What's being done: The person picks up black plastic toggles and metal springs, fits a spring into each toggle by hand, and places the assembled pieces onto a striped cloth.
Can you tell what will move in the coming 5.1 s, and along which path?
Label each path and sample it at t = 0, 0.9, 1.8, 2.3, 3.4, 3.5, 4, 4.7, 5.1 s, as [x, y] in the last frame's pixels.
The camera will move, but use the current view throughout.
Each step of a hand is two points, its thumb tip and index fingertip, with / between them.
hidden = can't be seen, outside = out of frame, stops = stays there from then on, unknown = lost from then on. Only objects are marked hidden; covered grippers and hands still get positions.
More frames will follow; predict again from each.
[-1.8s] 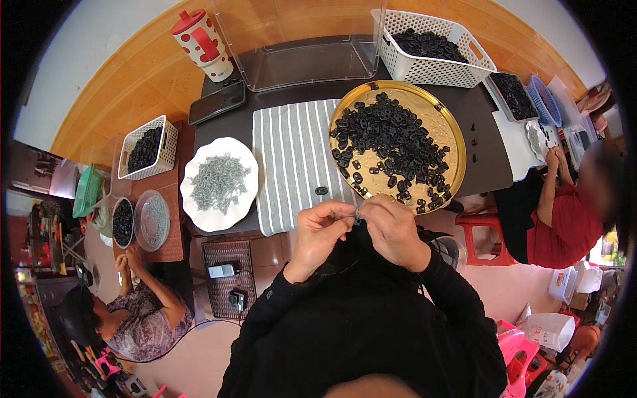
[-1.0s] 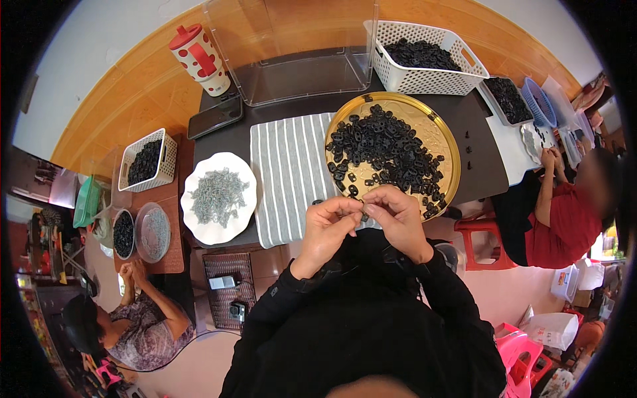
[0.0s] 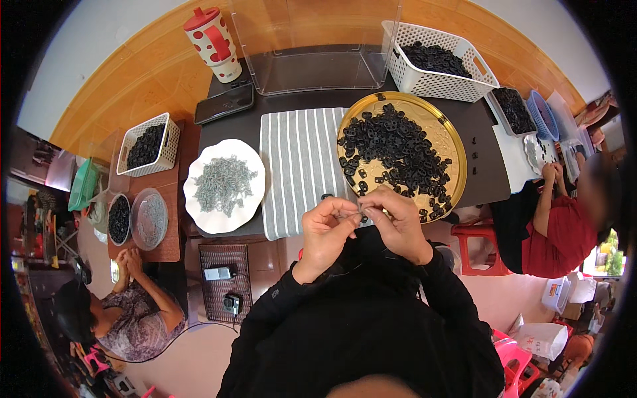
black oval toggle shell: [327, 197] [326, 199] [322, 204] [330, 204] [329, 214] [329, 214] [332, 219] [341, 226] hidden
black toggle plunger: [359, 210] [320, 222] [308, 222] [325, 225] [330, 222] [330, 222] [331, 224] hidden hidden
left hand: [358, 216]/[357, 209] [314, 222]/[313, 207] [301, 223]/[300, 209] [319, 225]/[318, 208] [323, 221]/[322, 205] [323, 221]/[322, 205] [328, 226]/[327, 210] [334, 230]/[334, 218] [328, 224]/[327, 208]
right hand: [369, 208]/[363, 201] [341, 207]/[336, 198] [339, 200]/[330, 193] [335, 205]/[328, 200] [335, 226]/[328, 207] [335, 226]/[329, 208] [337, 226]/[331, 208] [344, 228]/[340, 215] [445, 81]/[441, 67]

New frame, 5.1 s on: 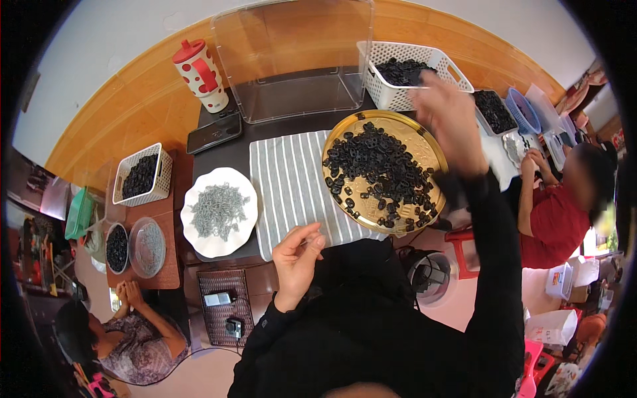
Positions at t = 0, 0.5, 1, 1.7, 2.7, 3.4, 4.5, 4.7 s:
black oval toggle shell: hidden hidden hidden [370, 205] [315, 214] stops
black toggle plunger: hidden hidden hidden hidden hidden [357, 233] [348, 243] [345, 242]
left hand: [322, 239]/[320, 224] [328, 239]/[328, 227] [336, 241]/[336, 229] [355, 221]/[355, 204] [310, 223]/[306, 209] [350, 234]/[355, 227] [343, 241]/[349, 236] [341, 240]/[347, 235]
right hand: [422, 95]/[418, 82] [395, 182]/[395, 178] [373, 192]/[372, 186] [375, 207]/[370, 202] [375, 199]/[377, 196] [363, 235]/[358, 226] [387, 216]/[382, 210] [385, 219]/[380, 215]

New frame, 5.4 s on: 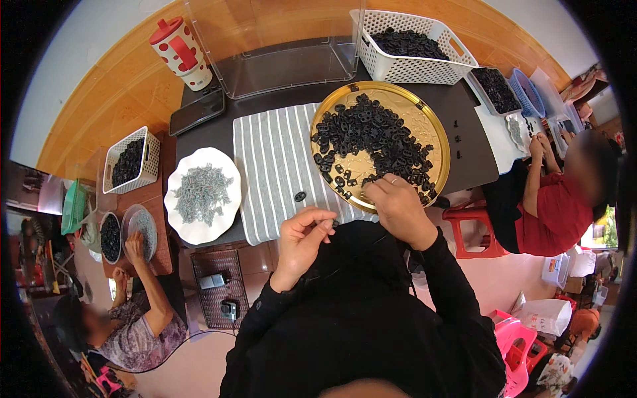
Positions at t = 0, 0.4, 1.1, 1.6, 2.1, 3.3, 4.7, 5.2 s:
black oval toggle shell: [301, 196] [301, 196] [301, 196] [301, 196] [301, 196] [305, 204] [305, 213] [307, 215]
black toggle plunger: [335, 223] [336, 220] [347, 216] [344, 215] [340, 219] [298, 222] [307, 220] [309, 221]
left hand: [330, 222]/[336, 215] [331, 219]/[338, 213] [340, 218]/[344, 201] [338, 220]/[342, 202] [337, 222]/[338, 204] [295, 225]/[294, 207] [302, 222]/[297, 203] [306, 225]/[301, 206]
right hand: [378, 197]/[371, 193] [380, 193]/[371, 184] [354, 210]/[350, 208] [355, 211]/[350, 205] [345, 216]/[338, 212] [311, 202]/[303, 198] [310, 224]/[303, 204] [314, 224]/[306, 204]

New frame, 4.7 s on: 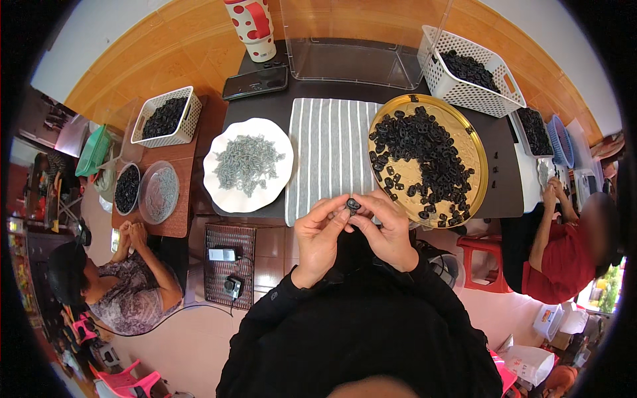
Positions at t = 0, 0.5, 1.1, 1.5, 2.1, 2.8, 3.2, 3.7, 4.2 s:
black oval toggle shell: [353, 204] [355, 207] [359, 214] [363, 216] hidden hidden hidden hidden hidden
left hand: [347, 213]/[347, 193] [351, 216]/[351, 197] [353, 221]/[353, 205] [358, 221]/[358, 206] [352, 217]/[354, 203] [366, 220]/[368, 209] [368, 220]/[372, 209] [374, 222]/[378, 212] [381, 220]/[383, 206]
right hand: [354, 216]/[355, 195] [358, 217]/[357, 196] [364, 219]/[362, 202] [369, 219]/[367, 205] [446, 150]/[443, 145] [424, 195]/[422, 191] [419, 202]/[421, 194] [422, 203]/[420, 195] [412, 209]/[418, 203]

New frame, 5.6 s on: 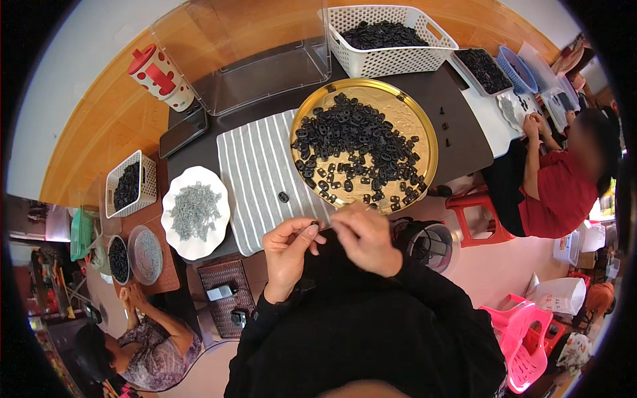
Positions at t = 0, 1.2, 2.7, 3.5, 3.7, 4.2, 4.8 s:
black oval toggle shell: [284, 197] [284, 197] [284, 197] [284, 197] [284, 197] [300, 208] [300, 214]
black toggle plunger: [316, 224] [300, 216] [316, 225] [293, 228] [285, 229] [279, 229] [286, 231]
left hand: [314, 229]/[317, 222] [294, 223]/[294, 214] [311, 228]/[316, 220] [289, 232]/[291, 224] [280, 233]/[276, 219] [276, 233]/[273, 221] [283, 234]/[280, 222]
right hand: [340, 219]/[338, 217] [359, 195]/[358, 188] [322, 218]/[321, 219] [315, 204]/[312, 198] [296, 204]/[289, 195] [311, 213]/[308, 211] [308, 219]/[300, 210]

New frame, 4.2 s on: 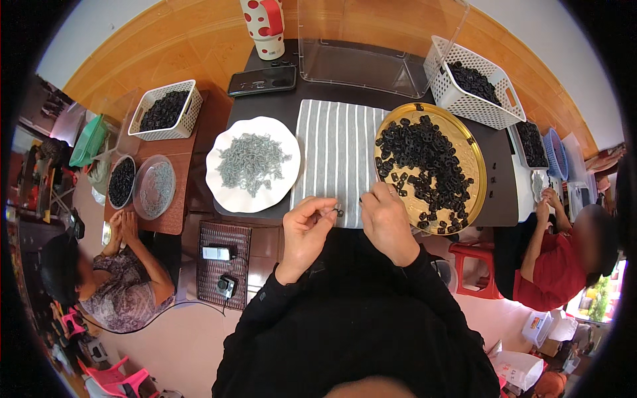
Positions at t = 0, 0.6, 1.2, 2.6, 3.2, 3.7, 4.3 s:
black oval toggle shell: [361, 200] [362, 206] [363, 207] [366, 217] [370, 230] hidden hidden
black toggle plunger: [339, 212] [344, 216] [359, 220] hidden hidden hidden hidden
left hand: [334, 214]/[337, 202] [339, 218]/[343, 206] [353, 222]/[357, 202] [361, 224]/[363, 208] [364, 234]/[368, 221] [353, 226]/[356, 209] [364, 223]/[367, 217]
right hand: [369, 208]/[369, 205] [366, 213]/[364, 201] [370, 207]/[361, 201] [369, 224]/[370, 207] [372, 234]/[377, 218] [466, 148]/[466, 131] [436, 214]/[438, 204]

